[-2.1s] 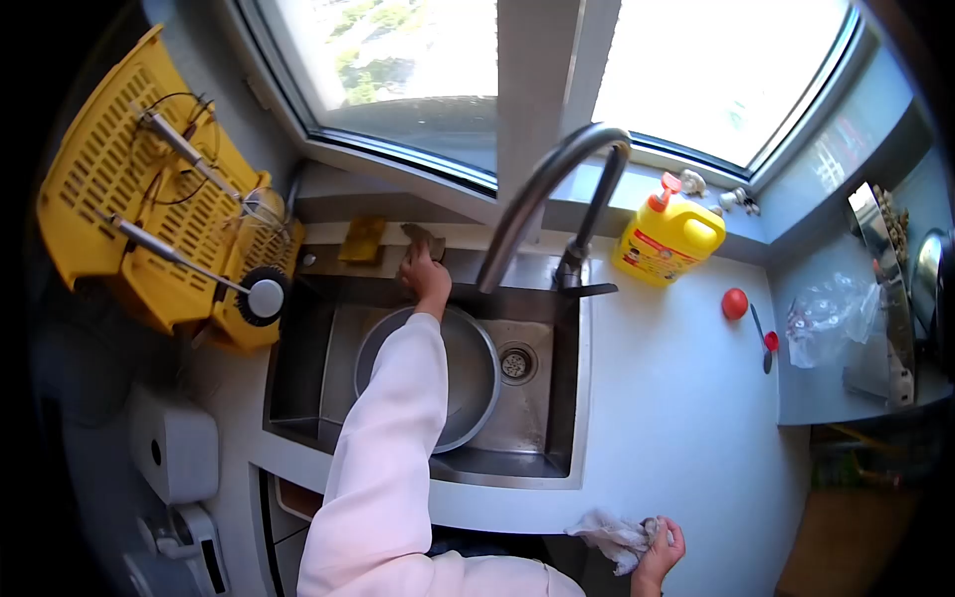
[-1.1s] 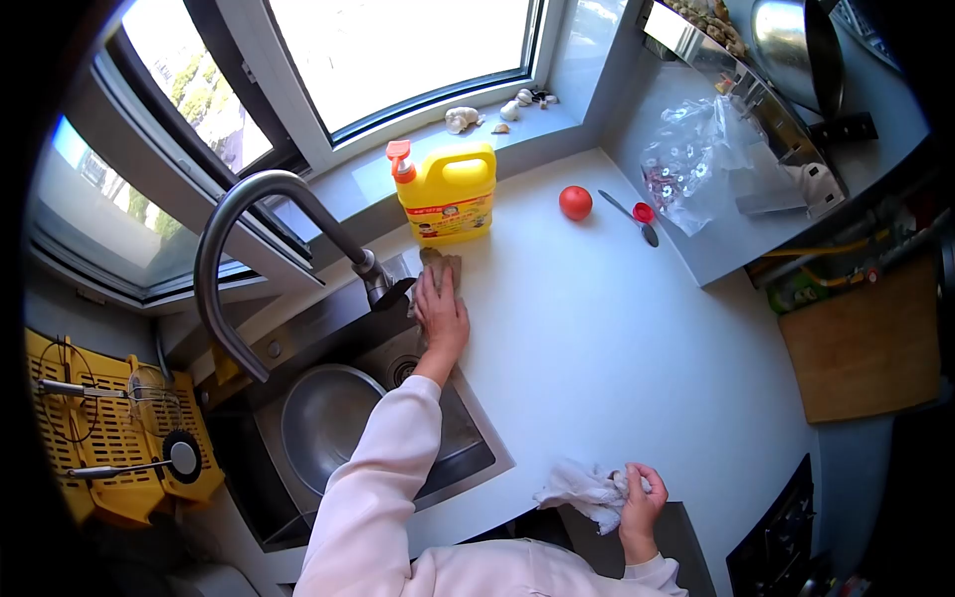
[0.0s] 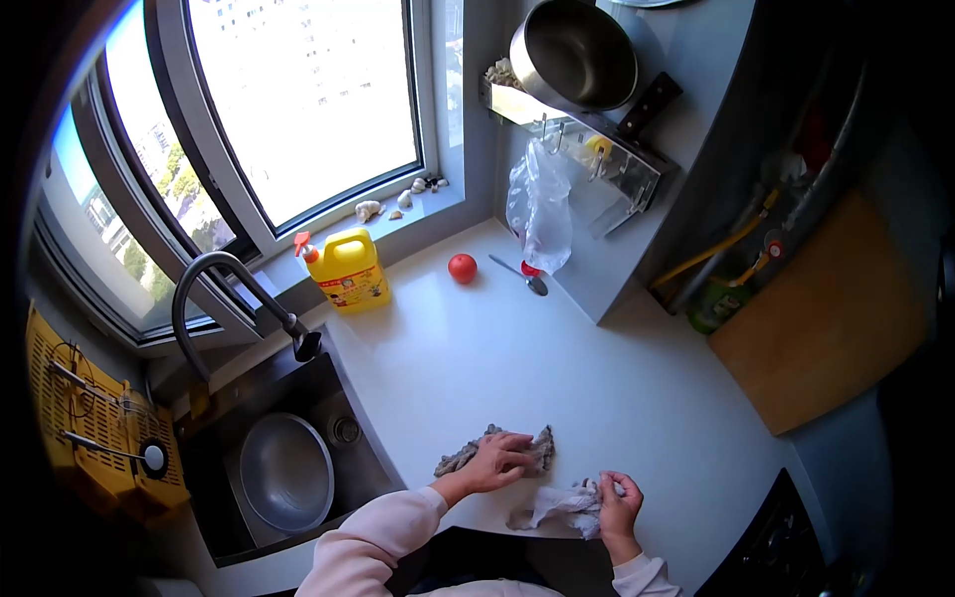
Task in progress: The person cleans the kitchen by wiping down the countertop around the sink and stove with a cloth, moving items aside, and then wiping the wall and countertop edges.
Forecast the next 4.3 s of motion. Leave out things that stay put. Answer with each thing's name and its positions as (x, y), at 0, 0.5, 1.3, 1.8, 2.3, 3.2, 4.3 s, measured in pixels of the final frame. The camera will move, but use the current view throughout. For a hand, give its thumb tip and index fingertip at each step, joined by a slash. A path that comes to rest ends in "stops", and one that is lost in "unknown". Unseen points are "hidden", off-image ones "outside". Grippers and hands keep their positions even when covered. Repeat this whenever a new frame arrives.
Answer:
white cloth: (564, 506) (569, 471) (571, 466) (570, 467) stops
red tomato: (463, 269) (462, 265) (433, 194) stops
red bottle cap: (530, 269) (530, 269) (530, 269) hidden hidden (447, 315) (390, 204)
metal spoon: (521, 276) (521, 276) (521, 276) (521, 276) (521, 276) (521, 276) (522, 309)
left hand: (516, 470)/(533, 462) (474, 276)/(449, 242) (448, 200)/(434, 174) (519, 270)/(521, 265) (528, 278)/(526, 272) (453, 322)/(445, 300) (498, 309)/(515, 296)
right hand: (604, 475)/(602, 477) (611, 430)/(612, 432) stops

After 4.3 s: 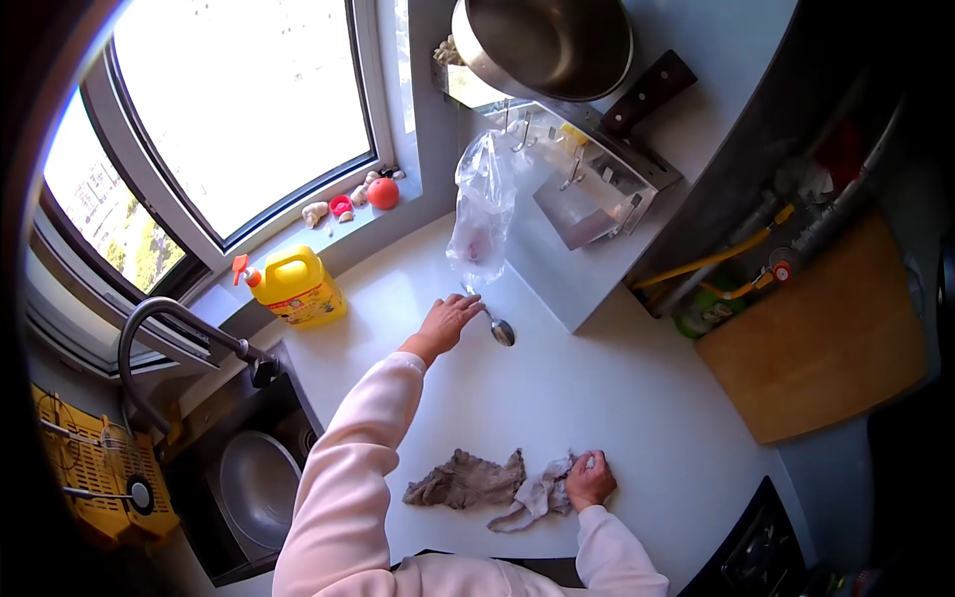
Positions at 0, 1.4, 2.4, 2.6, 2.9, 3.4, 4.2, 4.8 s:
gray-brown cloth: (467, 481) (467, 481) (415, 283) (428, 233) (467, 224) (484, 337) (521, 164) (607, 133)
white cloth: (537, 494) (541, 495) (541, 495) (545, 493) (546, 492) (547, 492) (644, 287) (660, 515)
metal spoon: (491, 318) hidden hidden hidden hidden hidden (636, 158) (672, 430)
left hand: (462, 323)/(480, 307) (610, 158)/(636, 133) (428, 318)/(424, 300) (446, 254)/(444, 232) (479, 239)/(474, 226) (471, 339)/(488, 323) (502, 192)/(517, 155) (594, 153)/(621, 117)
right hand: (589, 454)/(589, 456) (590, 455)/(592, 458) (590, 454)/(591, 456) (590, 452)/(589, 456) (588, 449)/(587, 454) (591, 451)/(594, 451) (678, 199)/(692, 189) (695, 482)/(691, 498)

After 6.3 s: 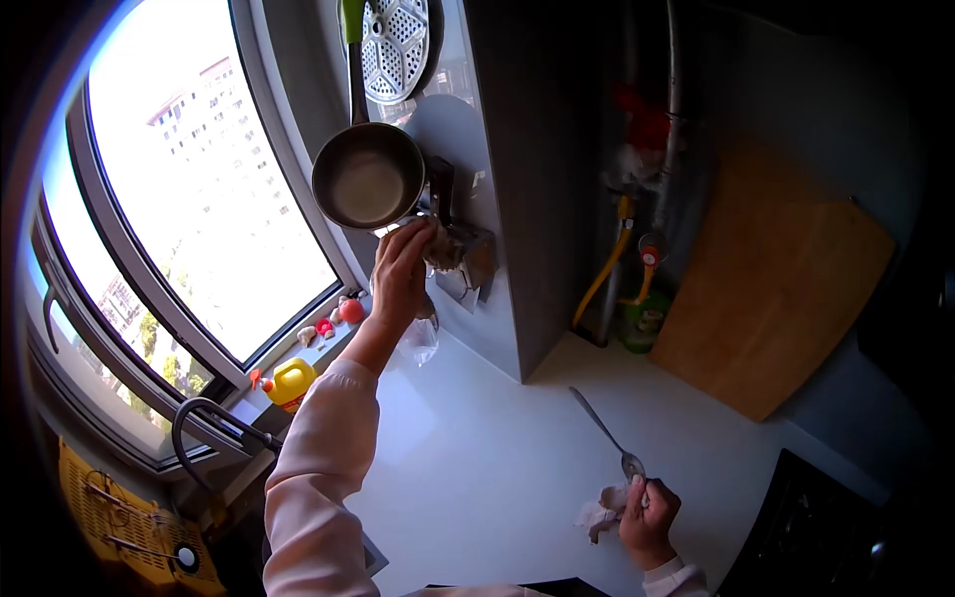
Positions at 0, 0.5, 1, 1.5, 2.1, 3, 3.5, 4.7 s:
gray-brown cloth: (437, 246) (426, 380) (401, 408) (475, 393) (471, 375) (524, 395) (571, 361) (623, 361)
white cloth: (603, 512) (495, 328) (480, 305) (584, 511) (612, 570) (607, 557) stops
metal spoon: (612, 437) (468, 234) hidden hidden hidden hidden hidden hidden
left hand: (419, 254)/(431, 233) (406, 374)/(419, 355) (387, 405)/(394, 391) (446, 411)/(448, 394) (467, 387)/(473, 370) (513, 418)/(524, 401) (567, 362)/(570, 338) (621, 369)/(635, 358)
right hand: (637, 479)/(637, 495) (505, 241)/(521, 250) (471, 232)/(476, 248) (607, 471)/(602, 480) (649, 553)/(640, 556) (658, 537)/(657, 539) stops

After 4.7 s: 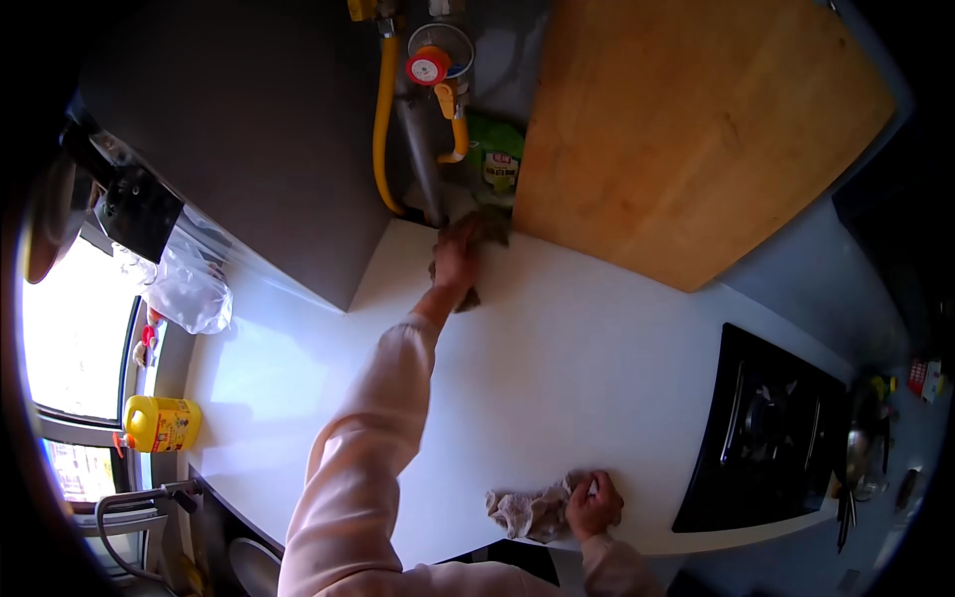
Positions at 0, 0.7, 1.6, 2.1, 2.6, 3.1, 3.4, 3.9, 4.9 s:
gray-brown cloth: (477, 239) (399, 246) (269, 300) (245, 367) (518, 570) (235, 486) (490, 557) (274, 467) (266, 468)
white cloth: (534, 510) (533, 509) (545, 506) (548, 501) (626, 527) (616, 587) (608, 594) outside outside
left hand: (478, 251)/(494, 231) (396, 272)/(411, 245) (271, 307)/(275, 289) (231, 377)/(229, 352) (489, 577)/(517, 580) (232, 488)/(226, 468) (458, 574)/(484, 568) (286, 478)/(279, 459) (281, 470)/(268, 454)
right hand: (589, 477)/(589, 477) (588, 476)/(590, 473) (595, 475)/(600, 471) (596, 472)/(601, 467) (680, 531)/(666, 519) (665, 584)/(659, 577) (657, 590)/(649, 585) outside outside

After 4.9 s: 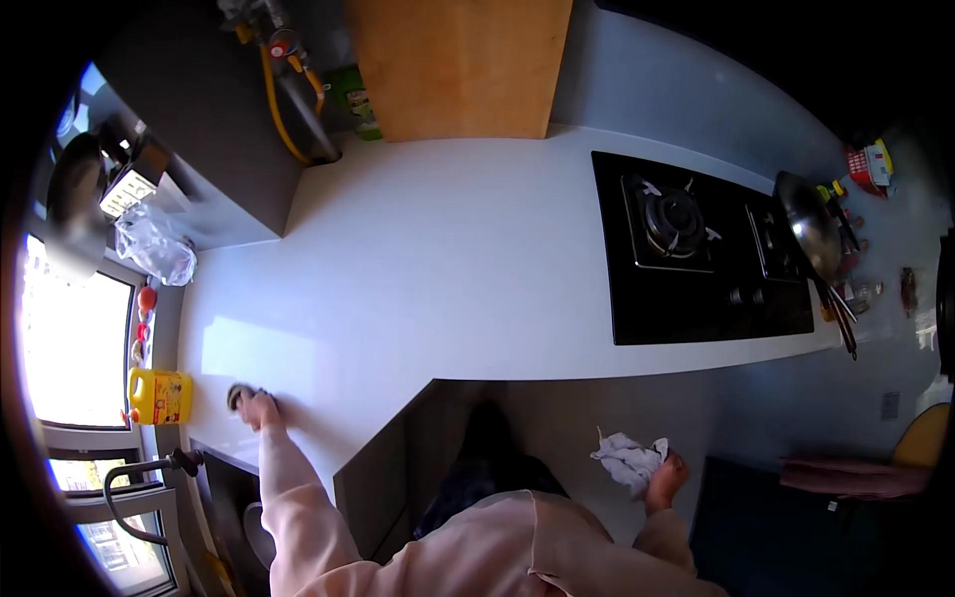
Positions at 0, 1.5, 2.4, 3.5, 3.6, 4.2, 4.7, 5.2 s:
gray-brown cloth: (243, 397) (391, 158) (613, 420) (583, 284) (594, 349) (283, 283) (576, 208) (538, 304)
white cloth: (628, 461) (630, 418) (641, 458) (637, 452) (642, 460) (646, 441) (640, 427) (655, 480)
left hand: (255, 394)/(244, 385) (408, 178)/(402, 168) (589, 411)/(611, 420) (581, 288)/(595, 286) (592, 354)/(603, 356) (294, 271)/(290, 264) (549, 232)/(565, 223) (521, 323)/(539, 305)
right hand: (672, 453)/(661, 449) (666, 413)/(656, 412) (675, 452)/(663, 451) (677, 453)/(663, 448) (680, 460)/(666, 454) (683, 440)/(671, 440) (671, 422)/(665, 426) (690, 482)/(679, 481)

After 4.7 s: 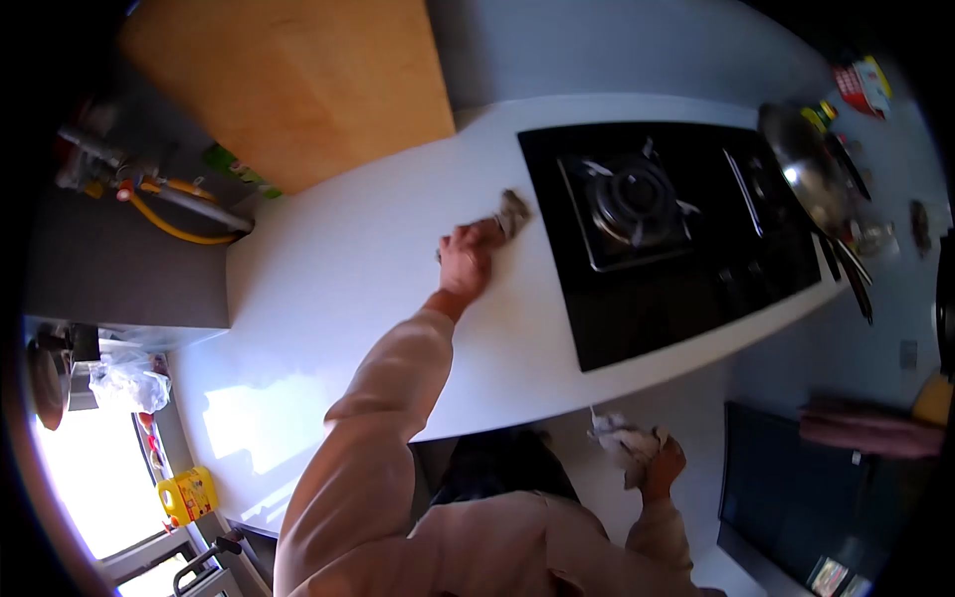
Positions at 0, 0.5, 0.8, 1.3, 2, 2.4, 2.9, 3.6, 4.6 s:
gray-brown cloth: (504, 218) (477, 355) (658, 425) (668, 360) (822, 296) (809, 307) (747, 328) (812, 301) (786, 305)
white cloth: (625, 443) (651, 489) (673, 527) (698, 508) (764, 436) (772, 431) (790, 421) (794, 428) (809, 382)
left hand: (478, 256)/(495, 240) (464, 379)/(478, 355) (622, 423)/(647, 417) (643, 377)/(663, 360) (814, 317)/(820, 297) (798, 315)/(806, 305) (742, 343)/(748, 332) (797, 311)/(807, 303) (787, 318)/(789, 310)
right hand: (659, 435)/(654, 436) (689, 486)/(678, 485) (701, 529)/(693, 525) (722, 509)/(713, 509) (778, 445)/(772, 446) (789, 436)/(783, 439) (805, 415)/(799, 419) (807, 420)/(802, 424) (821, 368)/(817, 373)

